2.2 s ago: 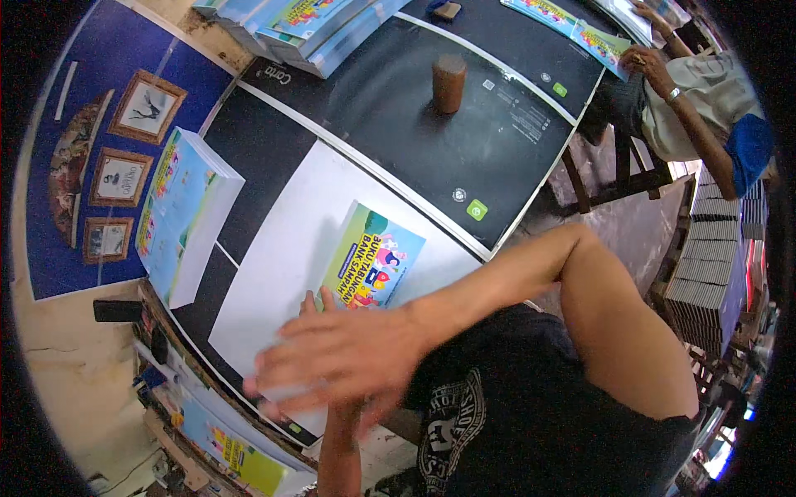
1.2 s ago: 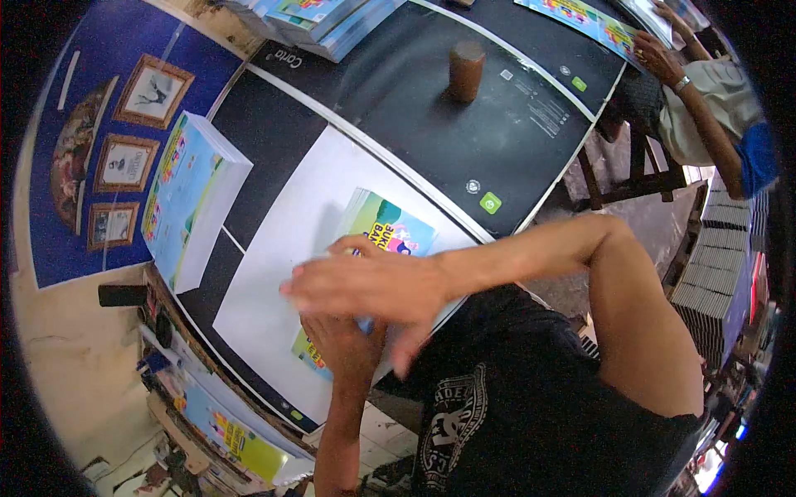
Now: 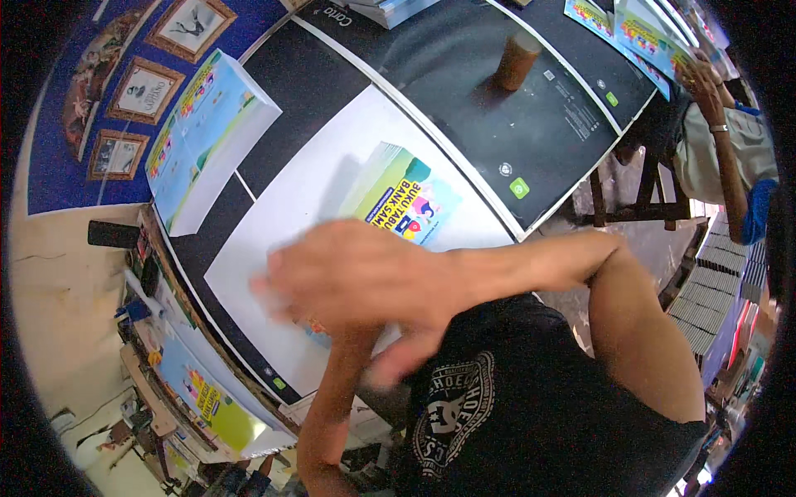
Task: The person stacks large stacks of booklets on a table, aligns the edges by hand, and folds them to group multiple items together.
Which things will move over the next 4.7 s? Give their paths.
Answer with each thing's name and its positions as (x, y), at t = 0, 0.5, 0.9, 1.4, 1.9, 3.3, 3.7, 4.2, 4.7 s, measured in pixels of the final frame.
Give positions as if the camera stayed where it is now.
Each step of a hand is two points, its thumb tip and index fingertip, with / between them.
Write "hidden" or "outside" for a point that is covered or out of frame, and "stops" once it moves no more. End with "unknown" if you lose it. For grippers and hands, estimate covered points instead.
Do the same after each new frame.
stack of colorful folded booklet sheets: (376, 246) (358, 252) (358, 255) (353, 253) (357, 243) (355, 246) (353, 245) (341, 260) (333, 268)
left hand: (390, 278)/(340, 244) (352, 253)/(318, 231) (362, 259)/(325, 237) (365, 262)/(320, 236) (371, 260)/(321, 234) (345, 252)/(320, 218) (320, 292)/(269, 261) (288, 268)/(274, 237) (287, 252)/(275, 233)
right hand: (379, 361)/(295, 292) (329, 237)/(304, 200) (342, 349)/(286, 272) (384, 385)/(305, 341) (354, 343)/(296, 276) (334, 243)/(331, 202) (343, 236)/(324, 200) (333, 237)/(312, 199) (316, 283)/(283, 206)

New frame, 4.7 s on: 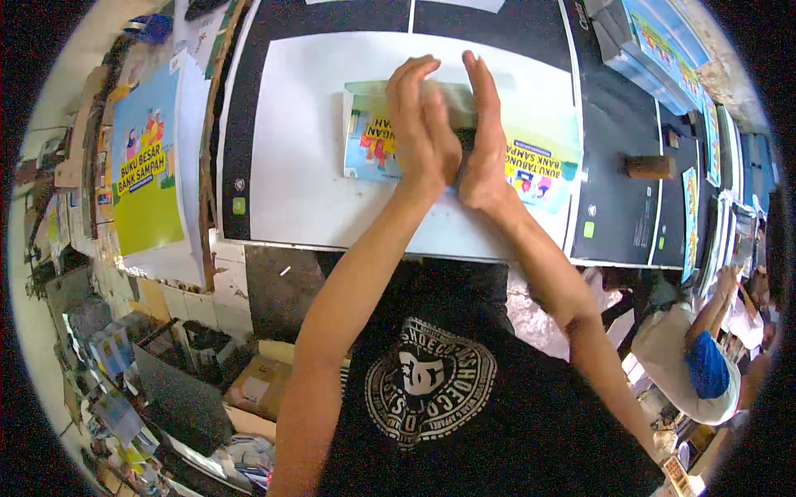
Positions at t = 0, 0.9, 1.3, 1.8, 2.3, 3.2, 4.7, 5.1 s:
stack of colorful folded booklet sheets: (463, 143) (454, 136) (448, 132) (454, 134) (458, 131) (457, 127) (459, 123) (463, 121)
left hand: (436, 90)/(433, 68) (514, 126)/(497, 82) (513, 141)/(481, 76) (469, 106)/(422, 53) (419, 72)/(355, 33) (338, 58)/(301, 47) (511, 131)/(503, 84) (453, 84)/(424, 38)
right hand: (460, 137)/(473, 61) (471, 120)/(476, 87) (466, 119)/(474, 83) (456, 112)/(465, 80) (447, 109)/(468, 78) (441, 106)/(464, 78) (462, 107)/(468, 76) (460, 97)/(471, 73)

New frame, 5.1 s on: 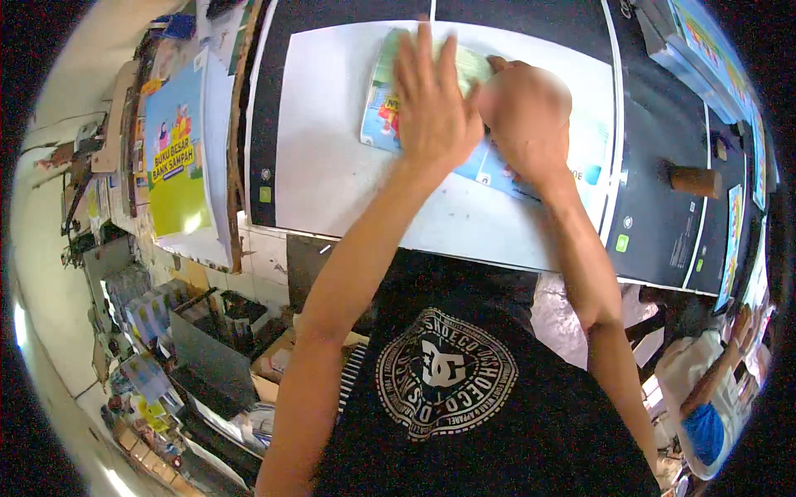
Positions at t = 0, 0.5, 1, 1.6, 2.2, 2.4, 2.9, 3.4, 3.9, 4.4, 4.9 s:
stack of colorful folded booklet sheets: (488, 117) (491, 115) (492, 114) (484, 115) (479, 112) (497, 101) (493, 87) (489, 79) (505, 75) (481, 70) (476, 75)
left hand: (471, 78)/(439, 28) (391, 64)/(358, 29) (318, 39)/(267, 4) (485, 74)/(436, 21) (440, 101)/(409, 59) (442, 106)/(412, 63) (441, 117)/(412, 62) (442, 109)/(410, 58) unknown
right hand: (487, 91)/(499, 64) (481, 86)/(497, 64) (483, 86)/(499, 60) (484, 88)/(499, 58) (457, 85)/(462, 52) (446, 87)/(451, 35) (402, 185)/(408, 56) (459, 143)/(471, 37) (479, 166)/(487, 44) (493, 157)/(491, 42) (503, 139)/(511, 49)

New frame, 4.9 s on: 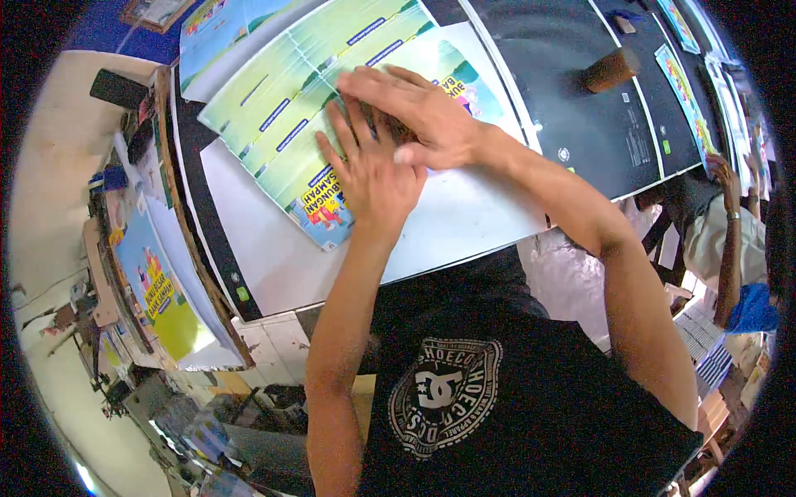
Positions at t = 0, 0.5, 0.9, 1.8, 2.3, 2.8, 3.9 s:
left hand: (411, 143)/(373, 93) (411, 127)/(368, 90) (412, 130)/(371, 91) (348, 149)/(298, 132) (344, 161)/(293, 141) (328, 150)/(271, 132) (334, 167)/(292, 148)
right hand: (387, 156)/(359, 70) (417, 93)/(399, 32) (408, 106)/(395, 50) (408, 92)/(390, 53) (315, 214)/(279, 153) (414, 102)/(407, 44) (333, 168)/(277, 77)

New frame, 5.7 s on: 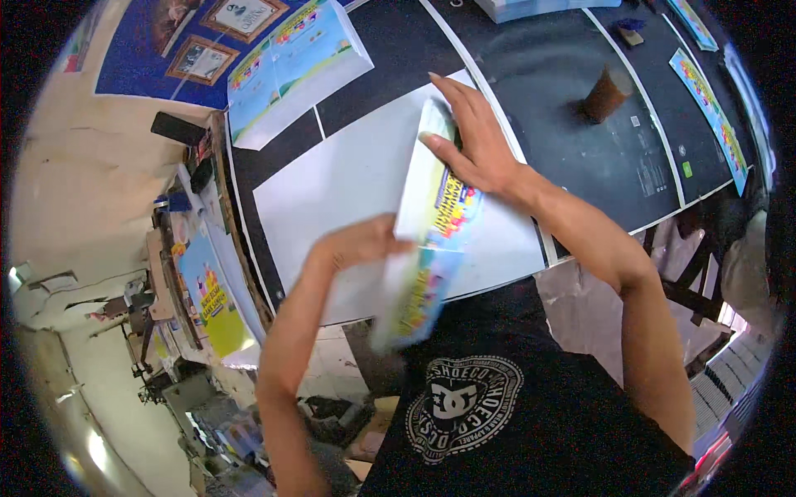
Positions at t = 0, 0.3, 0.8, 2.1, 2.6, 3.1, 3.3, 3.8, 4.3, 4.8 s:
stack of colorful folded booklet sheets: (429, 230) (477, 257) (459, 222) (428, 211) (430, 213) (425, 217) (420, 219) (414, 223) (419, 218) (417, 217)
brown wooden cylinder: (606, 96) (606, 96) (606, 96) (609, 87) (470, 181) (501, 231) (455, 260) (514, 312) (476, 278) (435, 189)
left hand: (410, 222)/(425, 208) (504, 284)/(506, 246) (459, 224)/(478, 213) (419, 179)/(387, 149) (417, 183)/(388, 151) (413, 182)/(384, 151) (414, 185)/(386, 153) (419, 189)/(389, 158) (420, 193)/(388, 162) (418, 194)/(390, 165)
right hand: (427, 137)/(434, 80) (436, 148)/(434, 97) (463, 222)/(461, 172) (590, 59)/(615, 46) (528, 136)/(478, 184) (555, 241)/(499, 217) (486, 251)/(468, 261) (489, 365)/(484, 329) (480, 316)/(464, 301) (441, 138)/(439, 176)

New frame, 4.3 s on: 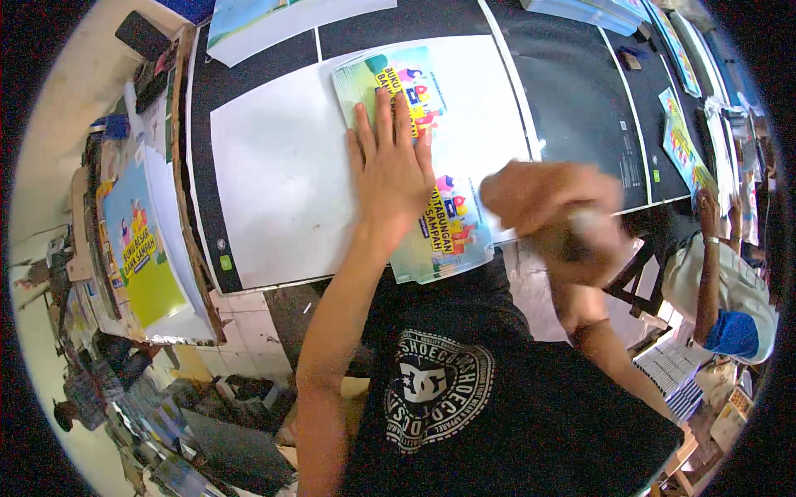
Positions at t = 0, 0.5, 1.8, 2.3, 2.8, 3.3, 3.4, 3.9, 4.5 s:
stack of colorful folded booklet sheets: (417, 164) (414, 163) (408, 165) (407, 164) (407, 163) (400, 172) (389, 171) (401, 171) (407, 164)
brown wooden cylinder: (542, 214) (473, 125) (398, 47) outside (516, 6) stops
right hand: (580, 243)/(528, 238) (496, 76)/(465, 118) outside/(394, 13) outside (596, 19)/(593, 25) (632, 52)/(625, 61) (624, 48)/(619, 59) (636, 55)/(627, 63) (680, 94)/(647, 62)

